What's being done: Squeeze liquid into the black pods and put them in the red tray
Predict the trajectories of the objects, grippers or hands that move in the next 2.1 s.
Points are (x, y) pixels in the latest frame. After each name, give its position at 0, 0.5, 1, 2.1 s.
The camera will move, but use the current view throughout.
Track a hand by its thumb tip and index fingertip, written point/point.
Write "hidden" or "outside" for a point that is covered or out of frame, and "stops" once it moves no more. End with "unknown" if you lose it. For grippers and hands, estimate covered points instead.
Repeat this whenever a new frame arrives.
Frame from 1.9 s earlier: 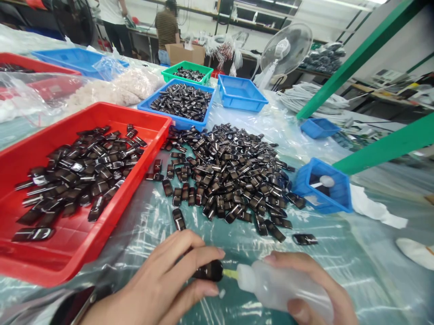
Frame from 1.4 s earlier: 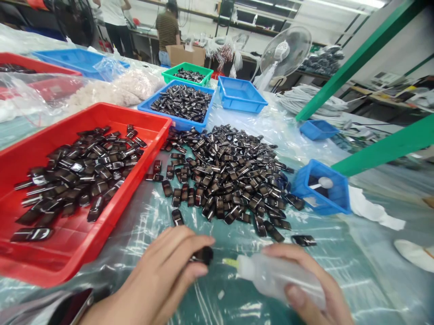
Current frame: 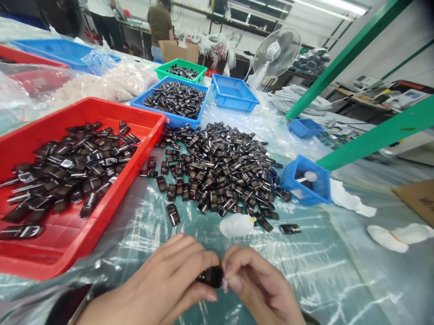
black pod: (173, 214) (173, 214) (173, 214) (188, 247)
left hand: (222, 288)/(222, 275) (224, 293)/(221, 278) (123, 197)/(106, 145) (197, 238)/(199, 252)
right hand: (234, 274)/(227, 280) (229, 274)/(224, 277) (276, 260)/(289, 253) (238, 231)/(241, 214)

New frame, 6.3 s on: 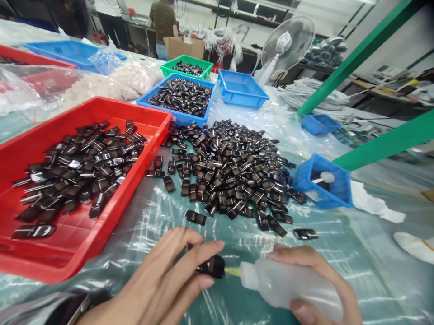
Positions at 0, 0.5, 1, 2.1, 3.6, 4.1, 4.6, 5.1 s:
translucent squeeze bottle with yellow nozzle: hidden hidden (288, 282) (248, 233) (248, 233) (250, 232) (248, 232) (256, 233)
black pod: (211, 265) (211, 266) (214, 272) (197, 240) (137, 195) hidden hidden hidden
black pod: (196, 218) (196, 218) (196, 218) (196, 218) (196, 218) (197, 220) (200, 238) (177, 240)
left hand: (205, 272)/(219, 245) (206, 274)/(221, 249) (205, 274)/(222, 255) (194, 244)/(210, 229) (139, 205)/(140, 176) (197, 220)/(195, 216) (202, 226)/(199, 237) (198, 227)/(195, 249)

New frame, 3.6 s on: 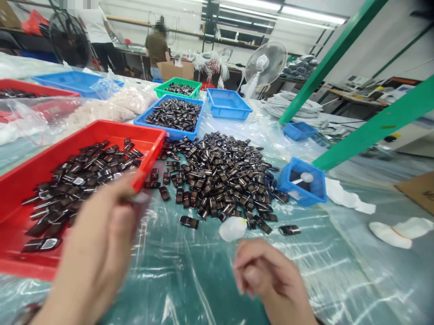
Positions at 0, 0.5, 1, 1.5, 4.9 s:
translucent squeeze bottle with yellow nozzle: (233, 229) (234, 228) (234, 229) (240, 229) (257, 260)
black pod: (189, 222) (191, 223) (193, 238) (173, 240) (201, 245)
left hand: (140, 208)/(139, 185) (191, 223)/(189, 221) (194, 226)/(192, 237) (190, 228)/(189, 248) (189, 249)/(211, 237)
right hand: (243, 265)/(235, 270) (237, 235)/(241, 216) (236, 235)/(239, 220) (235, 237)/(235, 221) (254, 263)/(246, 247)

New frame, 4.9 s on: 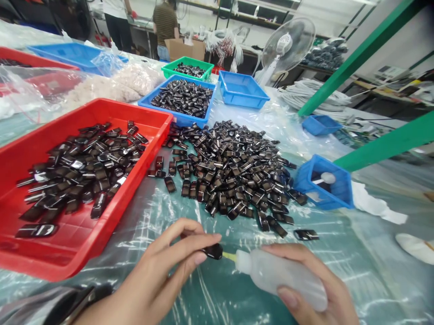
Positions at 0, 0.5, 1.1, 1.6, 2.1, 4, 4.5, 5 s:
translucent squeeze bottle with yellow nozzle: (281, 276) (282, 270) (283, 263) (260, 225) (257, 225) (257, 225) (257, 225) (282, 227)
black pod: (212, 250) (208, 252) (201, 240) (198, 236) (203, 243) hidden hidden hidden
black pod: (170, 184) (170, 184) (170, 184) (170, 184) (170, 184) hidden (188, 208) (197, 240)
left hand: (197, 252)/(223, 242) (198, 256)/(219, 242) (193, 245)/(212, 233) (193, 241)/(208, 228) (197, 246)/(213, 235) (184, 196)/(183, 183) (197, 205)/(200, 203) (212, 240)/(205, 252)

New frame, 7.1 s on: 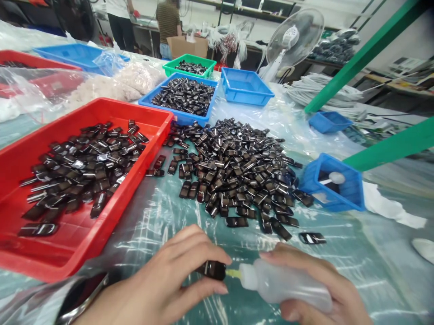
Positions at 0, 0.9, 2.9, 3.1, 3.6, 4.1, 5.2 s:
translucent squeeze bottle with yellow nozzle: (283, 283) (284, 283) (260, 233) (257, 228) stops
black pod: (212, 269) (208, 267) hidden (189, 224) (201, 259) (203, 273) hidden
left hand: (223, 288)/(232, 270) (223, 271)/(214, 275) unknown
right hand: (277, 303)/(264, 259) (277, 306)/(263, 258) (259, 239)/(261, 221) (263, 248)/(270, 241) (211, 229)/(200, 233) (225, 262)/(228, 268) unknown

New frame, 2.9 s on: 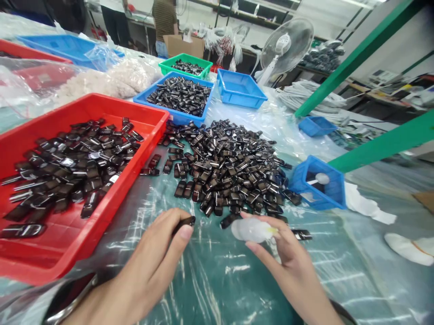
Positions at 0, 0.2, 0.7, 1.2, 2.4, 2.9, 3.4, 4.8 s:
black pod: hidden (184, 222) (196, 256) (198, 270) hidden hidden hidden hidden
black pod: (180, 189) (180, 189) (180, 189) (180, 189) (180, 189) (187, 197) (196, 205) (196, 232)
right hand: (251, 236)/(253, 219) (255, 245)/(262, 237) (206, 228)/(194, 231) (219, 258)/(222, 263) unknown

